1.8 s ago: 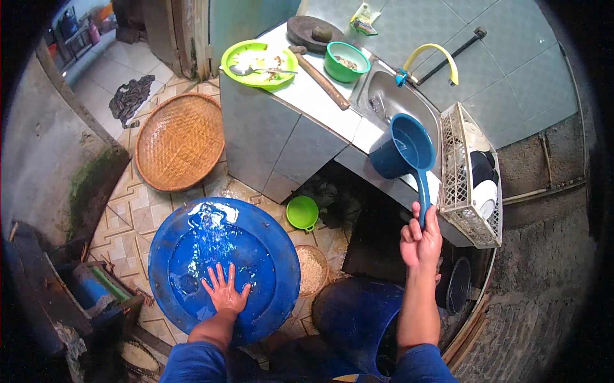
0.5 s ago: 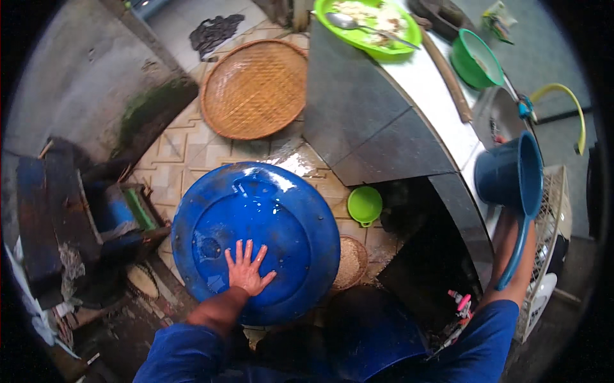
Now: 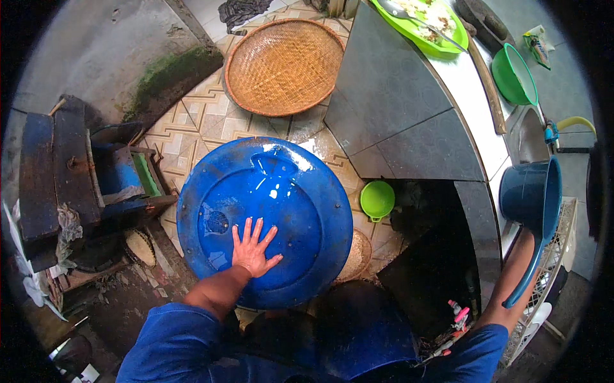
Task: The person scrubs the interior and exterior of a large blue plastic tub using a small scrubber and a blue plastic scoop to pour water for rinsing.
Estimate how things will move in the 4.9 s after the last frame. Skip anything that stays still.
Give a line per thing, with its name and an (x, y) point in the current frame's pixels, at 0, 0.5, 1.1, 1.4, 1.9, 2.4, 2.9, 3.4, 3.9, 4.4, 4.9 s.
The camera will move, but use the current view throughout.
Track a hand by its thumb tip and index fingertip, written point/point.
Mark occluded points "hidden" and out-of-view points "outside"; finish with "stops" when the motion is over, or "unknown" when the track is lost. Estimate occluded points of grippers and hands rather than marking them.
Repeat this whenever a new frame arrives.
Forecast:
large blue plastic tub: (265, 223) (264, 222) (258, 221) (259, 220) (260, 218) (249, 217) (243, 219) (243, 218) (243, 218) (248, 217) (258, 218)
steel wool scrubber: hidden (417, 294) (313, 175) (236, 141) (213, 155) (219, 159) (207, 166) (192, 207) (195, 208) (203, 168) (371, 214)
left hand: (283, 255)/(277, 226) (283, 253)/(278, 224) (239, 241)/(229, 213) unknown
right hand: (542, 212)/(541, 203) (430, 302)/(433, 292) (305, 183)/(313, 172) (242, 154)/(251, 141) (216, 161)/(219, 155) (217, 173)/(221, 167) (207, 179)/(211, 175) (193, 219)/(194, 215) (200, 221)/(199, 216) (201, 183)/(205, 176) (364, 213)/(372, 212)

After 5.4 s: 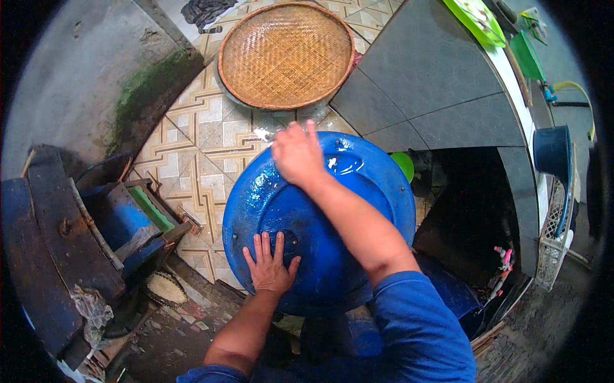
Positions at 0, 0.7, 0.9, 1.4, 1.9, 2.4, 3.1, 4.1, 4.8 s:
large blue plastic tub: (319, 222) (320, 222) (322, 223) (322, 224) (325, 223) (327, 223) (322, 202) hidden hidden
steel wool scrubber: (290, 132) (382, 148) (416, 241) (387, 191) (415, 212) (414, 201) (402, 203) (358, 267) (377, 239)
right hand: (289, 142)/(293, 138) (374, 151)/(379, 146) (401, 246)/(414, 237) (367, 214)/(384, 196) (410, 222)/(416, 218) (414, 211)/(414, 208) (398, 204)/(404, 198) (346, 267)/(368, 256) (370, 246)/(374, 239)

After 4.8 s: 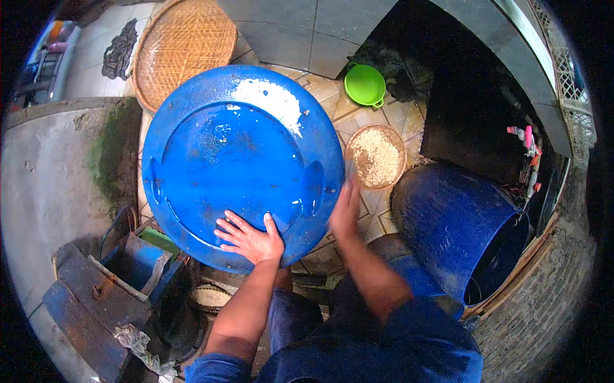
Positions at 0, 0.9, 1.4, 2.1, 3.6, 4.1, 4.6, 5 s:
large blue plastic tub: hidden hidden (236, 174) (235, 169) (249, 172) (244, 178) (240, 185) (232, 187)
steel wool scrubber: (349, 172) (327, 161) (332, 180) (314, 209) (356, 147) (337, 141) (337, 143) (330, 130)
right hand: (342, 184)/(349, 173) (323, 190)/(326, 162) (319, 202)/(332, 180) (308, 226)/(314, 203) (354, 165)/(358, 153) (329, 164)/(340, 147) (324, 168)/(341, 148) (323, 143)/(333, 128)

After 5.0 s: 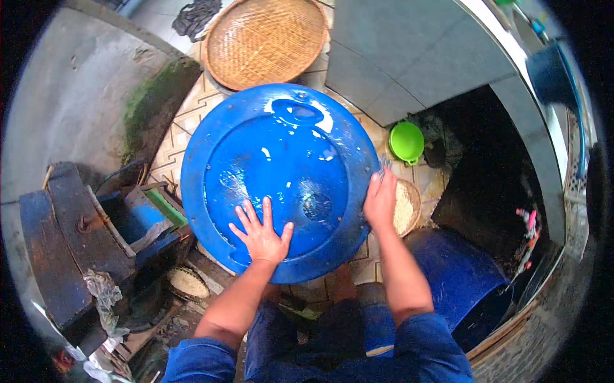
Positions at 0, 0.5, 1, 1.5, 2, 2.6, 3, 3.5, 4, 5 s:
large blue plastic tub: (280, 183) (277, 180) (276, 178) (266, 181) (270, 184) (249, 193) (256, 194) (267, 188) (268, 183) (278, 182)
steel wool scrubber: (384, 168) (265, 82) (292, 78) (224, 102) (212, 114) (226, 246) (325, 281) (278, 214) (238, 172) (391, 138)
left hand: (290, 224)/(265, 197) (298, 230)/(272, 203) (302, 229)/(276, 203) (309, 228)/(285, 201) (314, 224)/(292, 197) (301, 291)/(302, 272) (224, 262)/(211, 248) (228, 215)/(206, 201) stops
right hand: (375, 176)/(385, 167) (268, 98)/(274, 86) (293, 96)/(301, 84) (223, 113)/(231, 109) (205, 122)/(214, 118) (238, 264)/(237, 257) (335, 282)/(332, 278) (291, 234)/(283, 212) (254, 189)/(245, 163) (382, 131)/(387, 139)

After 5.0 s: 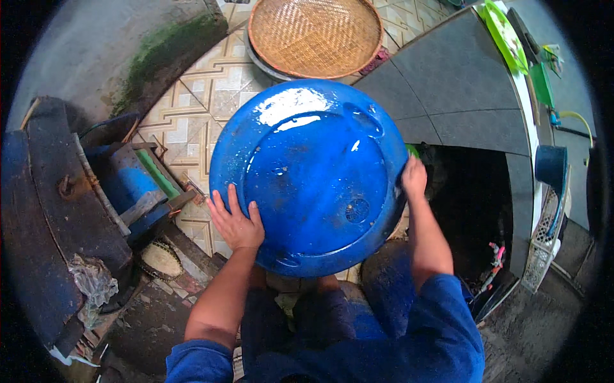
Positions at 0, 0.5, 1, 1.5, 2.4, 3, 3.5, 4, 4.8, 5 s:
large blue plastic tub: (309, 177) (312, 178) (342, 209) stops
blue plastic water scoop: (552, 169) (552, 169) (552, 169) (550, 165) (469, 258) (495, 291) (420, 323) (454, 332) (457, 279) (475, 291)
steel wool scrubber: (410, 161) (330, 264) (304, 289) (257, 292) (325, 228) (332, 166) (295, 235) (302, 232) (372, 192) (417, 191)
left hand: (248, 204)/(226, 186) (245, 197)/(223, 179) (280, 242)/(299, 225) (230, 252)/(247, 252) (319, 195)/(321, 197) (329, 141)/(319, 117) (287, 228)/(279, 211) (300, 219)/(294, 216) (369, 194)/(361, 167) (407, 192)/(402, 166)
right hand: (406, 154)/(404, 160) (340, 246)/(338, 251) (304, 259)/(302, 240) (539, 178)/(545, 185) (434, 289)/(435, 282) (456, 313)/(462, 307) (404, 321)/(409, 321) (436, 345)/(436, 341) (433, 311)/(430, 302) (445, 324)/(444, 313)

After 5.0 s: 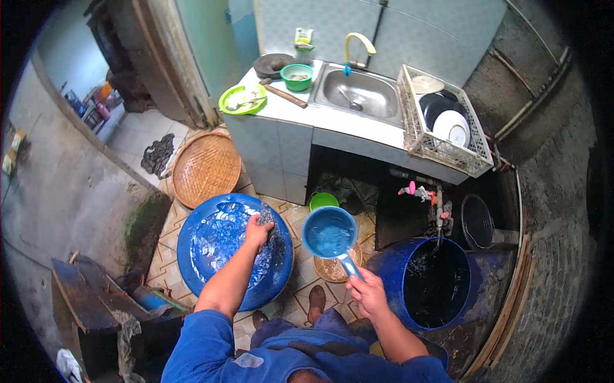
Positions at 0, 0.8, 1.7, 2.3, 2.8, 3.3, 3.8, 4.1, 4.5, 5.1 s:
blue plastic water scoop: (330, 235) (428, 293) (446, 274) (311, 248) (288, 197) (283, 192) (269, 194) (236, 209) (196, 227) (194, 236)
steel wool scrubber: (265, 217) (352, 120) stops
left hand: (273, 223)/(263, 213) (330, 151)/(316, 133) (291, 288)/(285, 266) (303, 274)/(299, 259) (277, 221)/(266, 206) (286, 223)/(274, 209) (275, 222)/(264, 208) (236, 228)/(222, 218) (196, 256)/(180, 256) (212, 279)/(196, 277)
right hand: (351, 277)/(347, 270) (421, 317)/(421, 318) (451, 308)/(452, 306) (336, 277)/(336, 271) (304, 225)/(304, 219) (298, 217)/(299, 211) (289, 217)/(289, 212) (260, 228)/(260, 223) (219, 243)/(219, 236) (217, 250)/(217, 243)

